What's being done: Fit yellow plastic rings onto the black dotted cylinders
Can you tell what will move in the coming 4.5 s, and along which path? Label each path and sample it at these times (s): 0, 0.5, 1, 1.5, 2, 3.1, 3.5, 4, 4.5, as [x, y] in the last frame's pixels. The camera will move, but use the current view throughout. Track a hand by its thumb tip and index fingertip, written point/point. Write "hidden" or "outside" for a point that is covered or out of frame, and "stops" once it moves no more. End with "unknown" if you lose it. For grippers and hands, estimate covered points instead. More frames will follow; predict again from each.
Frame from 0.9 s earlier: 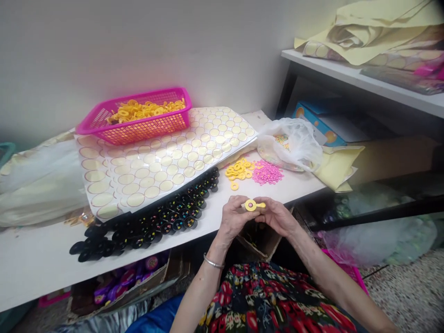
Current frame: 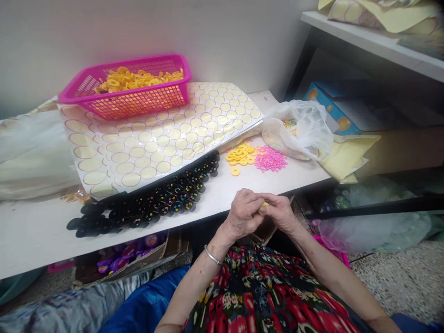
yellow plastic ring: [264, 206] [264, 213] [258, 215] hidden hidden hidden hidden hidden hidden
black dotted cylinder: hidden hidden hidden hidden [233, 179] [239, 183] stops
left hand: [265, 211]/[268, 210] [263, 217]/[266, 215] [257, 220]/[260, 216] [216, 172]/[211, 172] [234, 182]/[232, 177] [244, 188]/[240, 181] stops
right hand: [260, 211]/[255, 198] [260, 219]/[253, 206] [253, 221]/[245, 214] [254, 214]/[247, 209] [280, 171]/[276, 171] [269, 178]/[266, 178] [252, 179]/[249, 181] [242, 182]/[240, 187] [242, 183]/[240, 186]

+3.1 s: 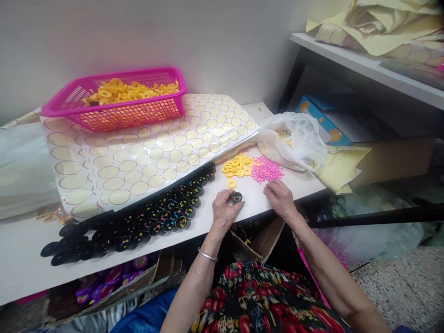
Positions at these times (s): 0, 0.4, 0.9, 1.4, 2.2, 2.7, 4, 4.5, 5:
yellow plastic ring: [232, 184] [232, 184] [232, 184] [232, 184] [238, 184] [243, 184] [235, 198] stops
left hand: [242, 202]/[237, 194] [243, 202]/[238, 195] [239, 204]/[239, 198] [241, 203]/[239, 197] [239, 207]/[235, 194] [226, 202]/[224, 193] [231, 192]/[231, 200] [237, 194]/[234, 200] [236, 192]/[231, 200]
right hand: [267, 191]/[264, 190] [250, 193]/[247, 195] [239, 196]/[238, 201] [240, 197]/[237, 201] [238, 186]/[237, 183] [244, 189]/[243, 186] [237, 204]/[235, 199] [238, 193]/[234, 197] [237, 191]/[235, 197]

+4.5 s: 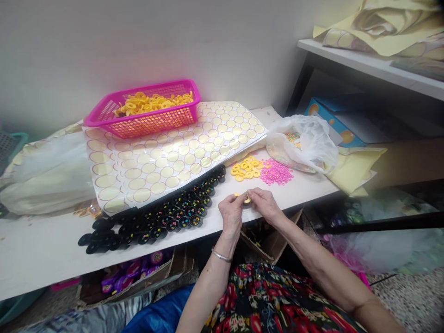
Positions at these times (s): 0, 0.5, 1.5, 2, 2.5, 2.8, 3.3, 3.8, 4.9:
black dotted cylinder: [247, 203] [246, 202] [246, 202] [247, 203] [261, 222] [266, 233] hidden hidden hidden
yellow plastic ring: [246, 199] [246, 199] [246, 199] [247, 199] [263, 220] [267, 231] [272, 235] [272, 236] hidden
small pink plastic piece: hidden hidden hidden hidden [262, 220] [267, 231] hidden hidden hidden
left hand: [247, 193]/[244, 199] [246, 192]/[241, 199] [244, 190]/[243, 200] [247, 195]/[247, 199] [271, 228]/[270, 216] [268, 238]/[275, 227] [277, 240]/[282, 237] [275, 243]/[279, 239] [225, 177]/[226, 177]
right hand: [248, 192]/[245, 197] [247, 191]/[245, 197] [248, 190]/[247, 198] [248, 194]/[248, 197] [266, 202]/[264, 213] [268, 223]/[257, 223] [276, 247]/[260, 224] [272, 246]/[257, 227] [267, 217]/[264, 217]

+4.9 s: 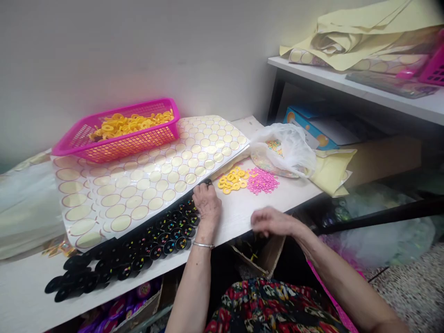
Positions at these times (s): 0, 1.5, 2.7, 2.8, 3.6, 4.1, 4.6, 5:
left hand: [211, 193]/[213, 192] [236, 209]/[233, 206] stops
right hand: [257, 230]/[254, 230] [236, 202]/[234, 206] [249, 202]/[248, 207] [249, 200]/[248, 206] [247, 203]/[248, 207] [247, 200]/[249, 203] [244, 201]/[243, 204] [234, 204]/[234, 208]

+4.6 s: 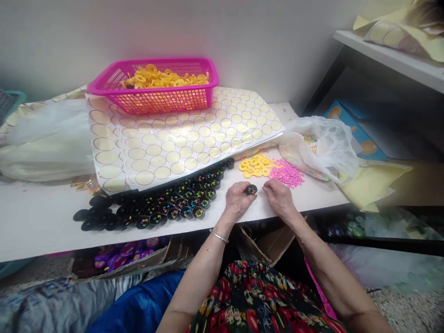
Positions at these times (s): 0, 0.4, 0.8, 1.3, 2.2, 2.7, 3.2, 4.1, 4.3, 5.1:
black dotted cylinder: [251, 190] [250, 189] [249, 190] [251, 189] [251, 189] [251, 190] [253, 192] [252, 193] [253, 192] [262, 216]
yellow plastic ring: hidden hidden hidden hidden [260, 181] [252, 186] [254, 189] [253, 190] [253, 189] [262, 212]
small pink plastic piece: hidden [252, 188] [251, 188] [251, 188] [251, 188] hidden hidden hidden [254, 188] [262, 212]
left hand: [254, 195]/[252, 189] [253, 194]/[253, 190] [252, 194]/[254, 189] [254, 194]/[253, 191] [253, 196]/[252, 187] [241, 186]/[245, 186] [252, 184]/[253, 190] [251, 182]/[252, 190] [262, 198]/[256, 189] [271, 226]/[269, 206]
right hand: [265, 188]/[263, 190] [255, 188]/[253, 192] [255, 187]/[252, 190] [260, 183]/[258, 183] [262, 184]/[262, 180] [253, 190]/[253, 188] [254, 183]/[251, 187] [254, 181]/[253, 188] [256, 183]/[257, 189] [277, 197]/[263, 208]

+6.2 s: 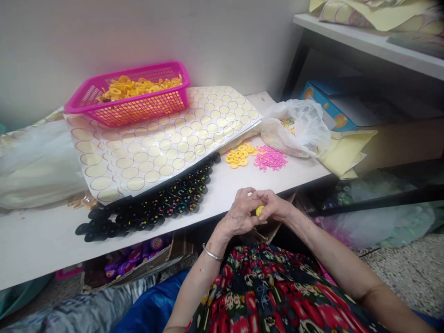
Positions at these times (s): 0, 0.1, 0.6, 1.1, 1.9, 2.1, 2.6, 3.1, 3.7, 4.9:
left hand: [266, 222]/[268, 212] [266, 223]/[267, 213] [228, 186]/[232, 183] [209, 170]/[208, 171] [246, 183]/[243, 176] [247, 185]/[244, 177] [249, 186]/[245, 179] [248, 187]/[247, 182] [248, 187]/[247, 182] [248, 187]/[245, 179]
right hand: [261, 218]/[251, 205] [259, 216]/[250, 205] [261, 222]/[257, 220] [265, 219]/[260, 218] [276, 172]/[274, 176] [273, 178]/[271, 182] [272, 179]/[270, 181] [247, 179]/[246, 184] [247, 179]/[247, 184] [235, 166]/[235, 169]

